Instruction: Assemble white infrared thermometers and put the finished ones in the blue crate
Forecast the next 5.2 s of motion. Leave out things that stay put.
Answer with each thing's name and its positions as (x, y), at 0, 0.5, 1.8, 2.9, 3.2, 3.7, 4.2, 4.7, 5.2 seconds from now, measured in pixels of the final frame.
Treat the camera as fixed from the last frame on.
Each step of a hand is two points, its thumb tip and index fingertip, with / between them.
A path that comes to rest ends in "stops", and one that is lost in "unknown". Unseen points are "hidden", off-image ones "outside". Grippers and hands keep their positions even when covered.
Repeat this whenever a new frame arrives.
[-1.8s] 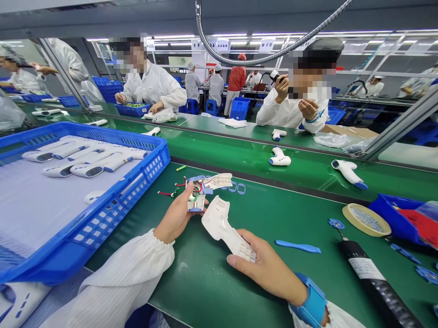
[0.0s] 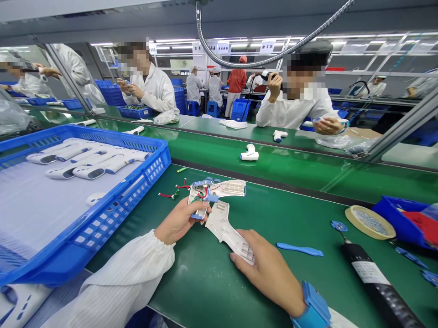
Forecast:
white thermometer half with circuit board and wires: (208, 193) (208, 193) (206, 191) (206, 193) (206, 193) (207, 194) (213, 205) (209, 239) (223, 225)
white thermometer shell cover: (227, 231) (227, 231) (214, 275) (222, 280) (221, 280) (231, 283) (227, 232) (226, 218) (228, 214)
left hand: (209, 203)/(207, 206) (207, 204)/(207, 208) (201, 193)/(206, 196) (197, 187)/(209, 195) (197, 189)/(209, 195) (198, 188)/(211, 194) (205, 191)/(217, 203) (209, 194)/(227, 214) (221, 218)/(226, 205)
right hand: (237, 253)/(233, 235) (237, 253)/(233, 234) (233, 259)/(242, 264) (233, 244)/(237, 251) (233, 245)/(235, 252) (242, 239)/(237, 247) (261, 220)/(253, 216) (255, 220)/(253, 218) (253, 221)/(252, 217)

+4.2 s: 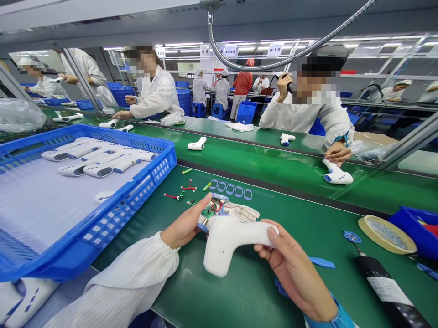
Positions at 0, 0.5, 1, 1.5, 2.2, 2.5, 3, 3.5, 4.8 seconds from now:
white thermometer half with circuit board and wires: (219, 209) (215, 243) (229, 229) (246, 232) (259, 224) (256, 223) (247, 252) (259, 274) (246, 258)
white thermometer shell cover: (233, 237) (232, 222) (235, 218) (246, 243) (258, 234) (255, 230) (258, 247) (269, 276) (254, 262)
left hand: (212, 194)/(223, 206) (216, 197)/(233, 218) (228, 222)/(232, 209) (248, 249)/(252, 226) (253, 242)/(257, 221) (249, 236)/(252, 220) (258, 210)/(257, 210) (256, 203)/(262, 210) (250, 195)/(261, 216)
right hand: (269, 226)/(260, 222) (263, 226)/(259, 223) (261, 227)/(259, 223) (253, 246)/(251, 224) (261, 233)/(259, 215) (260, 228)/(257, 217) (252, 236)/(238, 252) (280, 203)/(256, 200) (271, 199)/(250, 210)

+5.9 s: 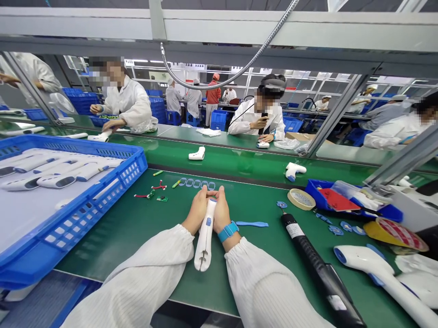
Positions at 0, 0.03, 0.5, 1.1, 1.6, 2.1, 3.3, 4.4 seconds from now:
white thermometer half with circuit board and wires: (205, 226) (205, 225) (209, 228) (195, 215) (198, 214) (198, 241) (221, 208) (232, 219)
white thermometer shell cover: (210, 228) (210, 227) (215, 228) (200, 213) (201, 211) (187, 241) (220, 216) (238, 223)
blue battery cap: hidden hidden hidden (234, 244) (227, 229) (227, 212) (232, 213) (264, 221)
left hand: (209, 184)/(218, 193) (209, 185)/(218, 193) (208, 189)/(213, 196) (184, 178)/(190, 191) (185, 190)/(187, 199) (215, 217)/(212, 205) (226, 222)/(230, 208) (228, 235)/(228, 226)
right hand: (223, 185)/(209, 195) (223, 184)/(209, 195) (224, 185)/(216, 192) (232, 249)/(228, 237) (227, 226)/(221, 231) (229, 207)/(223, 210) (234, 208)/(230, 206) (226, 222)/(225, 215)

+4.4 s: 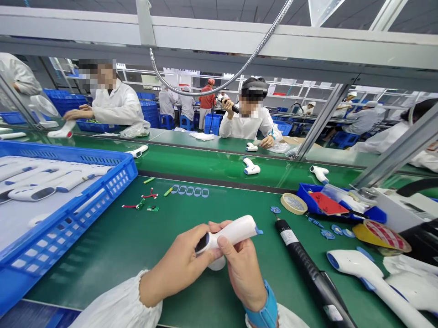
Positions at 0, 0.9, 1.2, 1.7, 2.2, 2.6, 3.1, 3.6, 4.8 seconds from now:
white thermometer half with circuit board and wires: (226, 231) (199, 254) (200, 249) (201, 245) (193, 247) (192, 244) (188, 255) (187, 233) (187, 230)
white thermometer shell cover: (231, 235) (207, 252) (208, 251) (208, 241) (200, 243) (199, 243) (188, 246) (185, 225) (185, 223)
blue battery cap: (258, 231) outside (166, 327) (205, 301) (193, 310) (212, 290) (217, 277) (222, 258) (225, 260)
blue plastic pry tool: (247, 232) (247, 232) (247, 232) (247, 232) (247, 232) (247, 232) (247, 232) (236, 252) hidden
left hand: (221, 249)/(222, 237) (200, 200)/(205, 228) (209, 202)/(208, 235) (213, 195)/(218, 219) (204, 196)/(213, 218) (192, 189)/(202, 207) (204, 201)/(195, 210) (212, 266)/(216, 248) (216, 257)/(218, 243)
right hand: (220, 235)/(219, 226) outside (159, 300)/(160, 318) (187, 290)/(190, 293) (176, 289)/(177, 299) (196, 275)/(197, 264) (235, 246)/(231, 246) (232, 247)/(233, 253) (224, 246)/(222, 249)

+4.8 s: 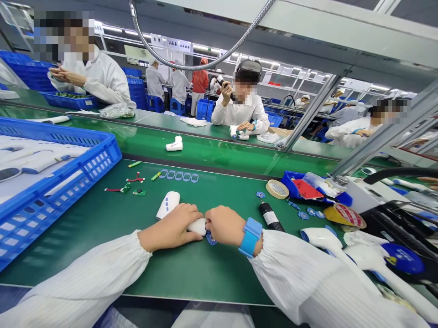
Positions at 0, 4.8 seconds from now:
white thermometer half with circuit board and wires: (175, 213) (55, 242)
white thermometer shell cover: (172, 207) (83, 243)
right hand: (211, 227)/(209, 230) outside

